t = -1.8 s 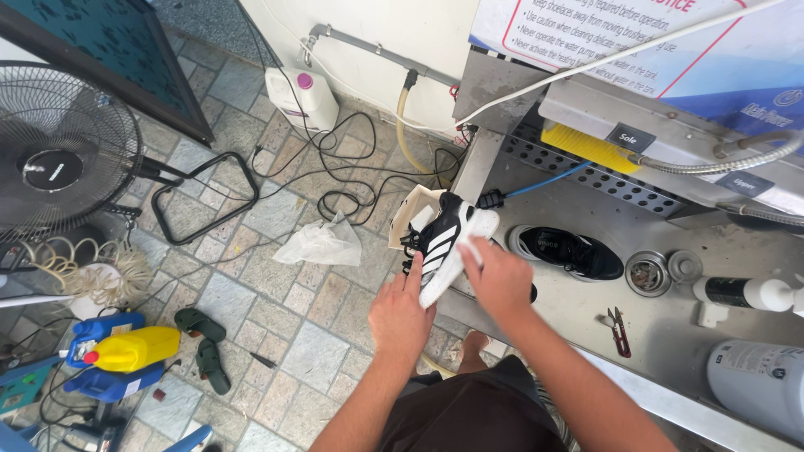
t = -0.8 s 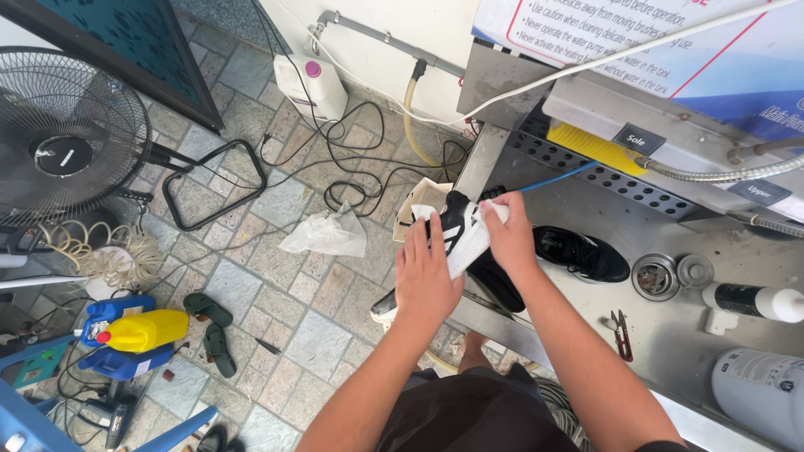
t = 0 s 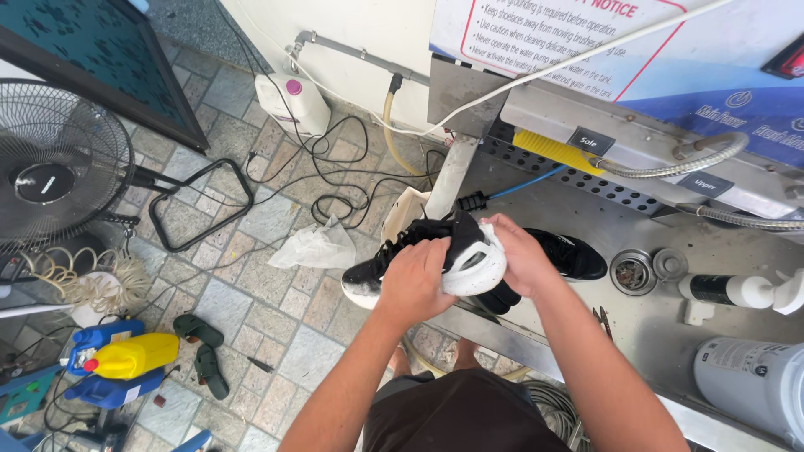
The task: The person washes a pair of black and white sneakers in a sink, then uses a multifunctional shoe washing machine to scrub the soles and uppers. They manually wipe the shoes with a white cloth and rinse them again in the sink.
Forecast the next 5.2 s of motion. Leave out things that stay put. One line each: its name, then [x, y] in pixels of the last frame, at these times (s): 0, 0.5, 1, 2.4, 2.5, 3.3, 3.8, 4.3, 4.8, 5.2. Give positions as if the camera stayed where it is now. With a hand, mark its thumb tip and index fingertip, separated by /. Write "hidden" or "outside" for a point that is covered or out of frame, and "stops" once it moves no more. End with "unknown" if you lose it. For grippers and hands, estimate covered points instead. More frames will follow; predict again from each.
black sneaker with white stripes: [421, 261] [425, 270] [418, 265] [419, 267] [423, 265] [419, 261] [446, 261] [425, 272] [471, 249] [465, 239]
white cleaning sponge: [489, 231] [490, 235] [467, 248] [427, 247] [411, 266] [436, 243] [478, 235] [491, 254] [504, 246] [496, 284]
left hand: [454, 290]/[449, 241] [461, 294]/[449, 252] [459, 290]/[447, 254] [415, 237]/[418, 243] [414, 235]/[417, 242] [408, 235]/[414, 241] [457, 275]/[432, 228] [470, 291]/[449, 256] [488, 283]/[465, 220] [478, 269]/[467, 228]
right hand: [485, 222]/[481, 228] [481, 234]/[493, 226] [465, 256]/[478, 241] [422, 269]/[422, 251] [412, 288]/[408, 270] [432, 262]/[432, 249] [485, 230]/[479, 229] [483, 250]/[484, 242] [513, 244]/[503, 238] [484, 289]/[495, 276]

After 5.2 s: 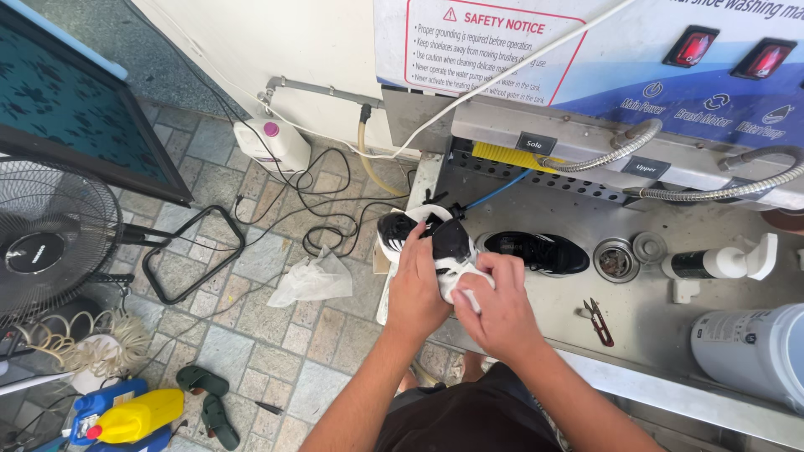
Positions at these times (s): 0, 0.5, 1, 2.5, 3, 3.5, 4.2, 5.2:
black sneaker with white stripes: [437, 249] [431, 262] [430, 259] [436, 274] [457, 274] [478, 292] [522, 265] outside
white cleaning sponge: [471, 286] [473, 271] [468, 252] [508, 226] [538, 242] [552, 244] [658, 334] [658, 334]
left hand: [454, 275]/[436, 237] [446, 301]/[429, 271] [452, 319]/[432, 274] [386, 299]/[377, 277] [432, 296]/[409, 282] [401, 270]/[401, 283] [470, 253]/[460, 276] outside
right hand: [460, 293]/[468, 279] [475, 267]/[474, 265] [460, 251]/[437, 256] [498, 226]/[492, 204] [526, 242]/[523, 214] [551, 240]/[549, 222] [534, 312]/[535, 270] outside

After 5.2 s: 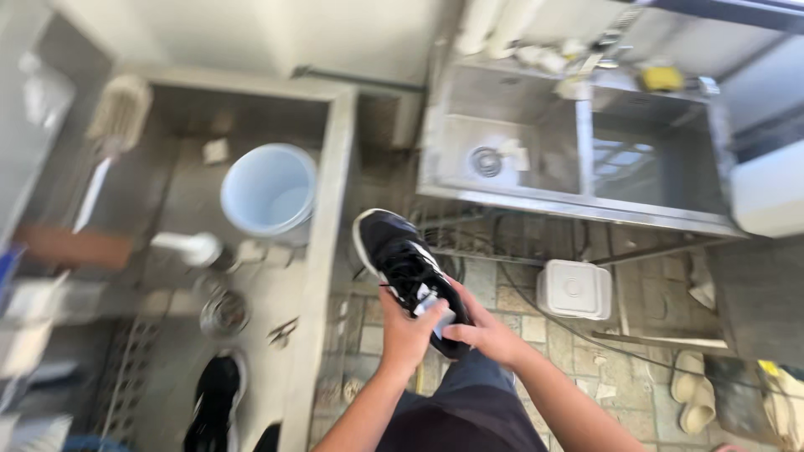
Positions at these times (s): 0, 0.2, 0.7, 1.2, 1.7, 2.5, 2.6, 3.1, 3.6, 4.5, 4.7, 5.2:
black sneaker with white stripes: [408, 276] [560, 236] [688, 155] [626, 180] [629, 186] hidden hidden hidden hidden hidden hidden hidden
black sneaker with white stripes: [216, 402] [216, 402] hidden hidden hidden [191, 429] [190, 423] [208, 421] [236, 435] outside outside outside
white cleaning sponge: [279, 254] [279, 254] [279, 254] [279, 254] [279, 254] [279, 254] [279, 254] [279, 254] [279, 254] [286, 284] [272, 291] [242, 331]
left hand: [441, 300]/[403, 268] [552, 284]/[525, 244] [489, 282]/[476, 272] [469, 310]/[452, 297] [456, 307]/[447, 299] outside outside outside outside outside outside outside
right hand: [453, 328]/[447, 277] [590, 285]/[578, 255] [684, 184]/[716, 156] [608, 216]/[637, 194] [637, 203]/[653, 195] [353, 301]/[343, 284] [311, 319]/[299, 305] [259, 346]/[251, 331] outside [263, 313]/[255, 277] [242, 314]/[256, 295] [207, 354]/[221, 341]

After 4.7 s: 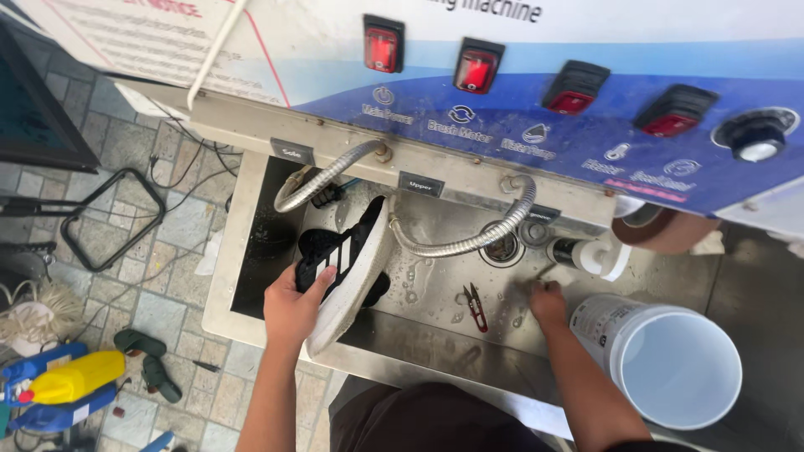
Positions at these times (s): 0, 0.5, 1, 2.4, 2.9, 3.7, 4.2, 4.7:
black sneaker with white stripes: [345, 270] [314, 280] [246, 258] [249, 246] [239, 241] [242, 241] [276, 235] [415, 212]
white cleaning sponge: [540, 286] [502, 260] [481, 257] [280, 197] [266, 218] [266, 255] [334, 272] [334, 272]
left hand: [333, 271]/[319, 271] [301, 283]/[280, 296] [230, 267]/[216, 277] [235, 256]/[219, 265] [227, 253]/[211, 268] [223, 252]/[211, 266] [259, 247]/[253, 252] [405, 223]/[420, 193]
right hand: [531, 278]/[546, 284] [497, 249]/[504, 254] [474, 259]/[483, 251] [285, 211]/[285, 184] [267, 241]/[263, 221] [285, 237]/[274, 228] [352, 251]/[355, 231] [437, 219]/[427, 217]

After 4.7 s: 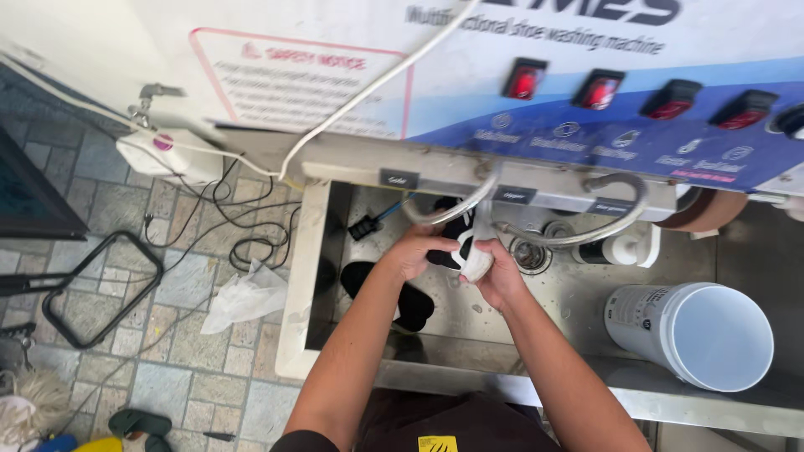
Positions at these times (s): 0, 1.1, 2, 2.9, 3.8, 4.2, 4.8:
black sneaker with white stripes: [460, 239] [483, 286] [480, 274] [449, 235] [461, 273] [453, 252] [468, 233]
left hand: [457, 250]/[461, 220] [450, 295]/[443, 270] [427, 220]/[472, 222] [429, 190]/[450, 203] [464, 242]/[442, 207] [458, 272]/[436, 216] [465, 248]/[446, 200]
right hand: [482, 242]/[468, 242] [520, 317]/[488, 285] [502, 280]/[455, 280] [468, 239]/[470, 231] [468, 225]/[466, 215] [468, 267]/[473, 245] [495, 246]/[493, 225]

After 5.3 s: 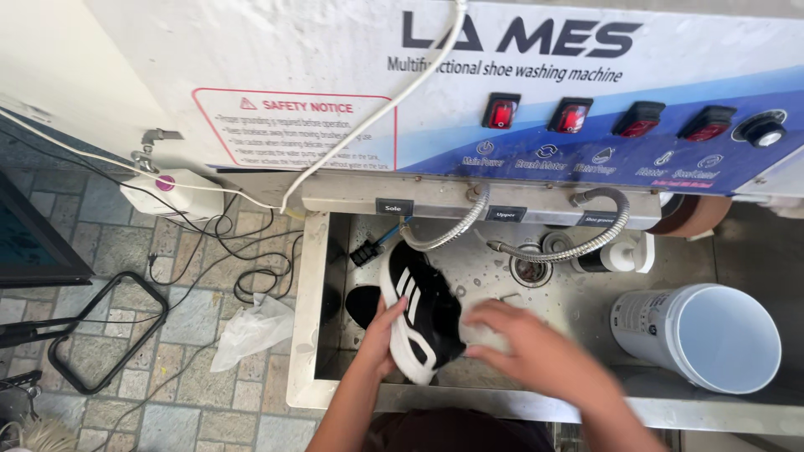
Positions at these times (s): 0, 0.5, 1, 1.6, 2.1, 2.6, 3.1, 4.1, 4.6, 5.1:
black sneaker with white stripes: [421, 308] [373, 300] [335, 318] [303, 362] [327, 335] [317, 327] [306, 331] [305, 341] [294, 341] [292, 342]
white cleaning sponge: hidden hidden hidden [404, 336] [373, 298] [358, 296] [355, 278] [335, 272] [318, 271] [320, 273]
left hand: [403, 298]/[403, 279] [369, 313]/[342, 283] [337, 333]/[290, 297] [307, 377]/[263, 331] [294, 346]/[315, 321] [323, 351]/[287, 343] [325, 397]/[315, 387] [286, 369]/[276, 364] [271, 358]/[262, 371] [270, 360]/[263, 372]
right hand: [470, 347]/[466, 318] [508, 112]/[530, 108] [515, 154]/[533, 155] [419, 340]/[398, 333] [385, 301]/[365, 281] [343, 298]/[345, 288] [352, 274]/[342, 266] [334, 289]/[322, 268] [323, 291]/[311, 275] [323, 292]/[308, 279]

